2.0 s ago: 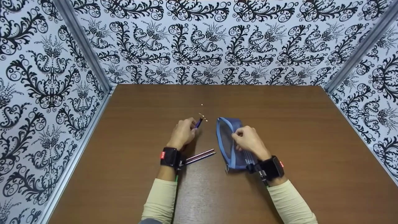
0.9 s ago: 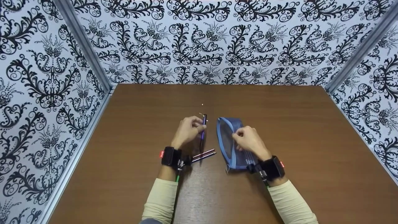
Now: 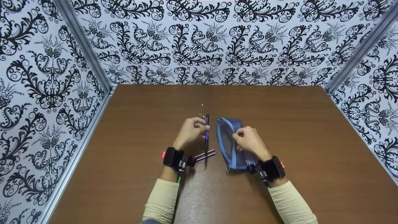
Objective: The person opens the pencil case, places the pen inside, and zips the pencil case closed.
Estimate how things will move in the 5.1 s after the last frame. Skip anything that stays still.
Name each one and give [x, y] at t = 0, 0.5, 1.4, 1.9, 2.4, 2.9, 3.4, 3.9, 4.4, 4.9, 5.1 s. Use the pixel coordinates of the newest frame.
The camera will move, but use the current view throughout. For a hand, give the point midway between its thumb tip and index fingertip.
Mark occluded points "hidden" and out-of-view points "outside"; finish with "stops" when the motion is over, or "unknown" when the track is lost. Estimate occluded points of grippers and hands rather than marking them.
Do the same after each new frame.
blue and black pen: [206, 134] [209, 133] [210, 128] [212, 128] [213, 128] [214, 128] [215, 129] [218, 130] [220, 132] [222, 135] [223, 135]
left hand: [209, 128] [210, 127] [209, 122] [210, 122] [211, 123] [212, 123] [213, 123] [215, 125] [218, 127] [220, 129] [221, 130]

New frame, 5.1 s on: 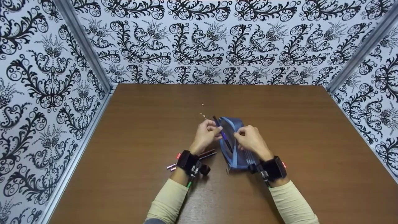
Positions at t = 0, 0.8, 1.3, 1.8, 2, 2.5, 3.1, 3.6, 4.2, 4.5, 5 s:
blue and black pen: [223, 134] [224, 135] [225, 136] [226, 137] [227, 138] [228, 139] [229, 140] [229, 141] stops
left hand: [221, 129] [222, 130] [223, 131] [224, 132] [224, 133] [226, 134] [227, 135] [228, 136] [229, 138] stops

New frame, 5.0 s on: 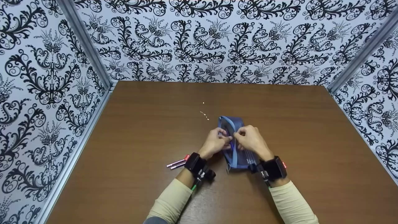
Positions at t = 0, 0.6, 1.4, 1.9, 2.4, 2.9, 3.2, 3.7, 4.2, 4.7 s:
red striped pencil: [175, 163] [175, 163] [175, 163] [175, 163] [175, 163] [175, 163] [175, 163] [175, 163] [175, 163] [194, 156]
left hand: [231, 139] [232, 140] [232, 140] [232, 140] [228, 138] [225, 138] [222, 140] [217, 143] [211, 148] [209, 149]

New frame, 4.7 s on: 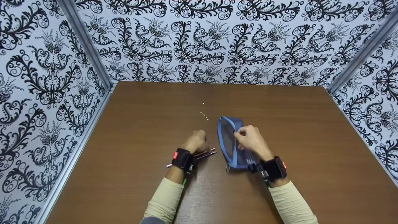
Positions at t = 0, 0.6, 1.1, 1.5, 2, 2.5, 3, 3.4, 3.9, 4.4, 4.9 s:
red striped pencil: [194, 156] [194, 156] [192, 156] [191, 154] [189, 152] [189, 152] [189, 152] [191, 151] [193, 147] [195, 143] [197, 139]
left hand: [208, 149] [204, 151] [200, 153] [198, 152] [196, 148] [196, 148] [197, 148] [197, 147] [198, 144] [199, 142] [200, 138]

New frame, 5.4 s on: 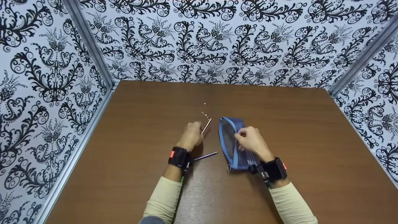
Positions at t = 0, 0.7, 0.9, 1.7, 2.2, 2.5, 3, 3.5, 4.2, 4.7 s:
red striped pencil: [199, 137] [200, 136] [200, 134] [201, 129] [202, 129] [202, 129] [204, 129] [208, 128] [210, 128] [211, 128]
left hand: [203, 135] [204, 133] [204, 130] [203, 124] [204, 124] [204, 124] [205, 123] [208, 123] stops

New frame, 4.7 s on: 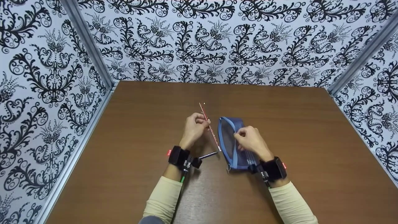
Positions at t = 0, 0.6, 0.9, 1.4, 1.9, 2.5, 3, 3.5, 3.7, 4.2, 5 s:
red striped pencil: [210, 128] [212, 127] [214, 127] [216, 129] [217, 130] [218, 131] [220, 133] [222, 134] [223, 134] [223, 136] [224, 137]
left hand: [209, 122] [211, 123] [213, 123] [215, 124] [216, 125] [217, 126] [220, 128] [221, 130] [222, 131] [223, 132] [225, 134]

